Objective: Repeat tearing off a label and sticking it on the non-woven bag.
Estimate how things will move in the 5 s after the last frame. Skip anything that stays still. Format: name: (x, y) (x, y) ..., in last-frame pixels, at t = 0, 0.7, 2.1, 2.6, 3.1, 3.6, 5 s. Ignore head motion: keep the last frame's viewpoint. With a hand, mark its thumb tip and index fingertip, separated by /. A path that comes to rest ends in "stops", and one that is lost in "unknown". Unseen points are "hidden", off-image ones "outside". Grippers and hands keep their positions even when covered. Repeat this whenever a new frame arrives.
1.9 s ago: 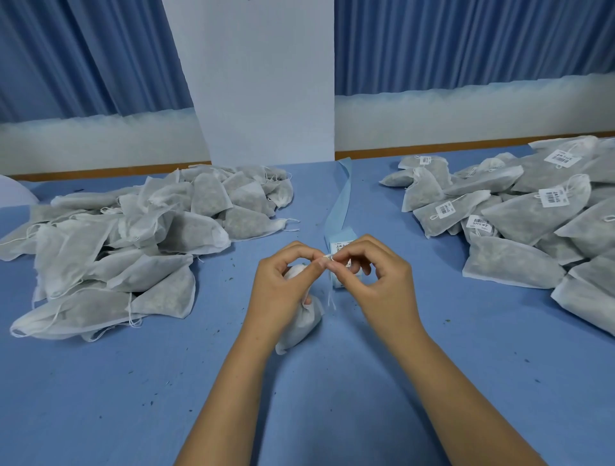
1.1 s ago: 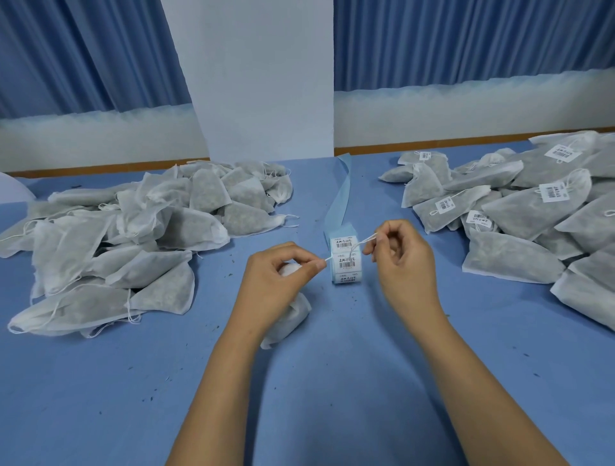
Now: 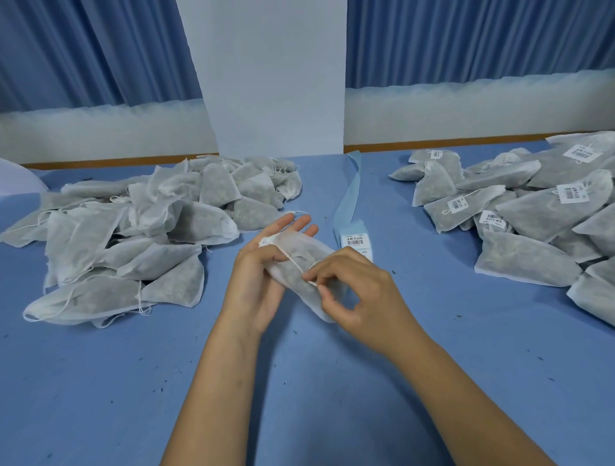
white non-woven drawstring bag: (304, 272) (320, 283) (316, 297) (323, 304) (312, 289) (318, 301) (338, 268)
label roll with blue backing strip: (356, 246) (356, 246) (356, 246) (356, 246) (356, 246) (356, 246) (356, 264)
left hand: (288, 256)/(299, 219) (313, 243)/(306, 214) (296, 255)/(303, 229) (316, 251)/(327, 232) (306, 264)/(311, 229) (321, 265)/(303, 254) (347, 260)/(352, 256)
right hand: (321, 280)/(317, 283) (341, 272)/(332, 269) (325, 278)/(331, 269) (332, 262)/(327, 263) (321, 284)/(326, 282) (323, 286)/(324, 288) (363, 262)/(360, 260)

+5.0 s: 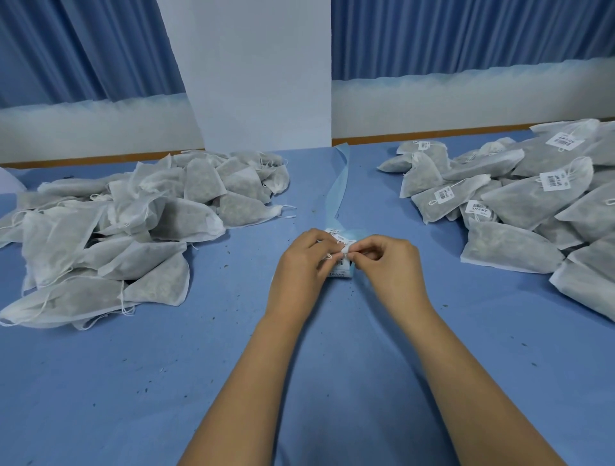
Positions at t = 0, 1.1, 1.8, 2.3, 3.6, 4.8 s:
white non-woven drawstring bag: (325, 261) (310, 279) (289, 296) (292, 281) (290, 292) (299, 298)
label roll with blue backing strip: (340, 257) (337, 244) (331, 247) stops
white barcode label: (338, 238) (335, 239) (308, 283) (323, 258) (298, 291) (302, 279)
left hand: (333, 254)/(338, 249) (319, 239)/(327, 247) (278, 228)/(301, 229) (279, 240)/(297, 244) (293, 260)/(292, 254) (297, 244)/(312, 248)
right hand: (350, 254)/(346, 253) (328, 246)/(332, 225) (316, 255)/(277, 277) (332, 246)/(310, 271) (301, 276)/(300, 287) (304, 280)/(314, 274)

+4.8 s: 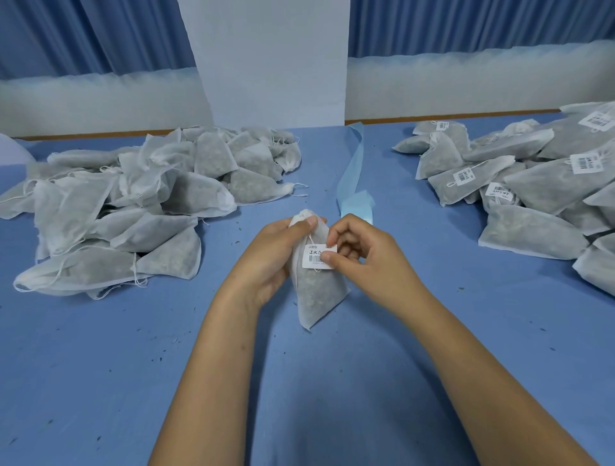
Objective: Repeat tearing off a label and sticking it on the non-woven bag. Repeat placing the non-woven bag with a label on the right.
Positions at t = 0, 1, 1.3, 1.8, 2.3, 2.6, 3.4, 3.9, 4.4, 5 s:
white non-woven drawstring bag: (315, 274) (331, 249) (337, 246) (397, 232) (509, 212) (515, 169) (474, 134) stops
white non-woven drawstring bag: (175, 256) (175, 256) (175, 256) (175, 256) (175, 256) (175, 256) (169, 258) (281, 215) (313, 248) (324, 246)
white barcode label: (319, 256) (334, 230) (340, 232) (401, 220) (514, 200) hidden hidden hidden hidden hidden
left hand: (313, 221)/(327, 225) (344, 222)/(320, 194) (336, 219)/(324, 198) (402, 207)/(385, 184) (509, 182)/(481, 185) (512, 166)/(488, 170) (237, 244)/(212, 229) (284, 223)/(285, 238) (290, 250)/(290, 252) (347, 234)/(348, 245)
right hand: (320, 256)/(331, 250) (332, 235)/(342, 235) (349, 225)/(346, 234) (410, 217)/(408, 236) (505, 239)/(502, 243) (522, 183)/(523, 181) (320, 269)/(311, 268) (299, 272)/(308, 219) (348, 246)/(348, 249) (385, 217)/(382, 233)

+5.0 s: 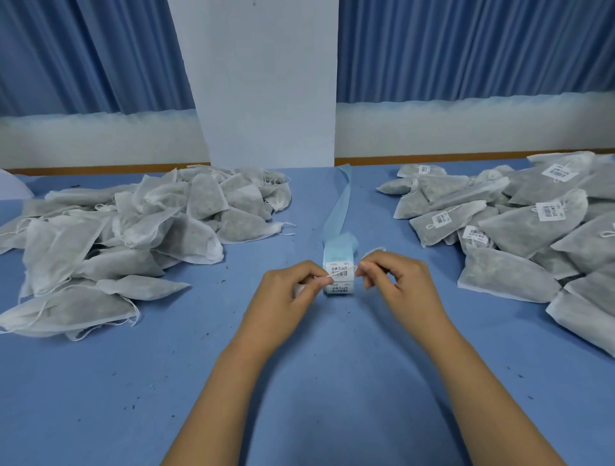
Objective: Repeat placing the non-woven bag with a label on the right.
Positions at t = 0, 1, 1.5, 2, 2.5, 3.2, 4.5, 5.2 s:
white non-woven drawstring bag: (302, 290) (310, 310) (304, 303) (306, 309) (309, 315) (309, 319) (309, 327) (291, 296)
left hand: (326, 278)/(327, 288) (341, 295)/(345, 295) (321, 275)/(328, 277) (325, 269)/(329, 277) (330, 275)/(335, 285) (333, 273)/(337, 287) (323, 288)/(342, 265) (266, 249)/(270, 280)
right hand: (362, 261)/(360, 277) (350, 270)/(347, 275) (339, 278)/(338, 278) (334, 279)/(338, 279) (341, 275)/(344, 274) (334, 279)/(339, 282) (384, 255)/(377, 259) (322, 290)/(322, 297)

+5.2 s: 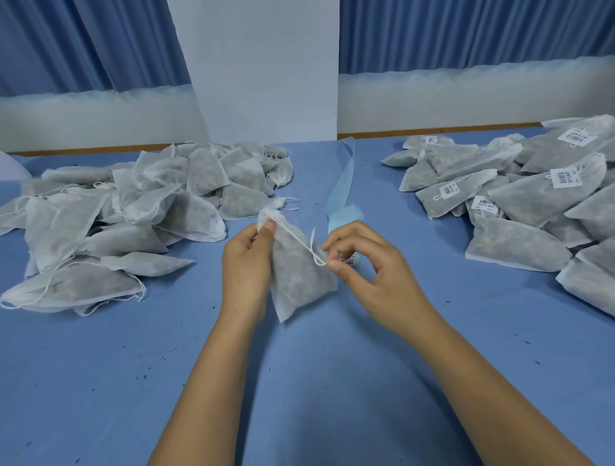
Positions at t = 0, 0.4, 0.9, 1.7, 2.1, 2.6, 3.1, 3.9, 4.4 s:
white non-woven drawstring bag: (297, 267) (304, 262) (308, 248) (334, 236) (333, 236) (327, 237) (295, 247) (330, 267) (334, 265)
label roll with blue backing strip: (345, 237) (345, 237) (345, 237) (349, 253) (354, 260) (353, 261) (359, 259) (368, 241) (368, 241)
white barcode label: (344, 240) (344, 240) (344, 240) (344, 240) (352, 245) (352, 244) (302, 210) (355, 243) (367, 232)
left hand: (270, 221)/(275, 252) (291, 218)/(297, 221) (301, 232)/(283, 222) (347, 256)/(347, 232) (352, 258)/(349, 242) (349, 258)/(349, 241) (291, 213)/(294, 212) (348, 240)/(348, 240) (332, 222)/(343, 241)
right hand: (329, 260)/(329, 267) (318, 274)/(319, 277) (328, 264)/(329, 266) (350, 253)/(357, 248) (354, 256)/(359, 254) (353, 268)/(358, 252) (360, 259)/(362, 250) (361, 237)/(365, 239) (380, 226)/(381, 230)

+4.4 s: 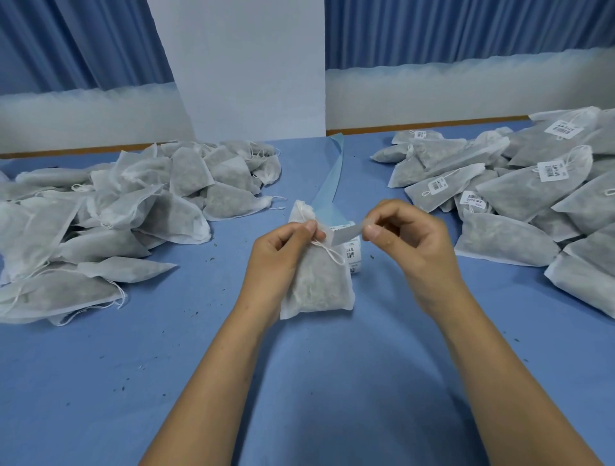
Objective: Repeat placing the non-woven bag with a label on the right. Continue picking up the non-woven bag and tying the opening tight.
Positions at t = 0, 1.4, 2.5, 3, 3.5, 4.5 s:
white non-woven drawstring bag: (318, 266) (316, 252) (388, 253) (379, 196) stops
white non-woven drawstring bag: (178, 220) (178, 220) (178, 220) (178, 220) (178, 220) (201, 250)
white barcode label: (347, 233) (323, 246) (402, 245) (456, 163) hidden hidden
left hand: (316, 222)/(327, 242) (323, 245)/(322, 206) (401, 245)/(380, 218) (464, 216)/(416, 212) (369, 254)/(381, 237) (239, 240)/(236, 239)
right hand: (363, 226)/(364, 231) (340, 240)/(335, 227) (414, 265)/(408, 256) (484, 240)/(475, 230) (349, 258)/(341, 261) (277, 264)/(254, 263)

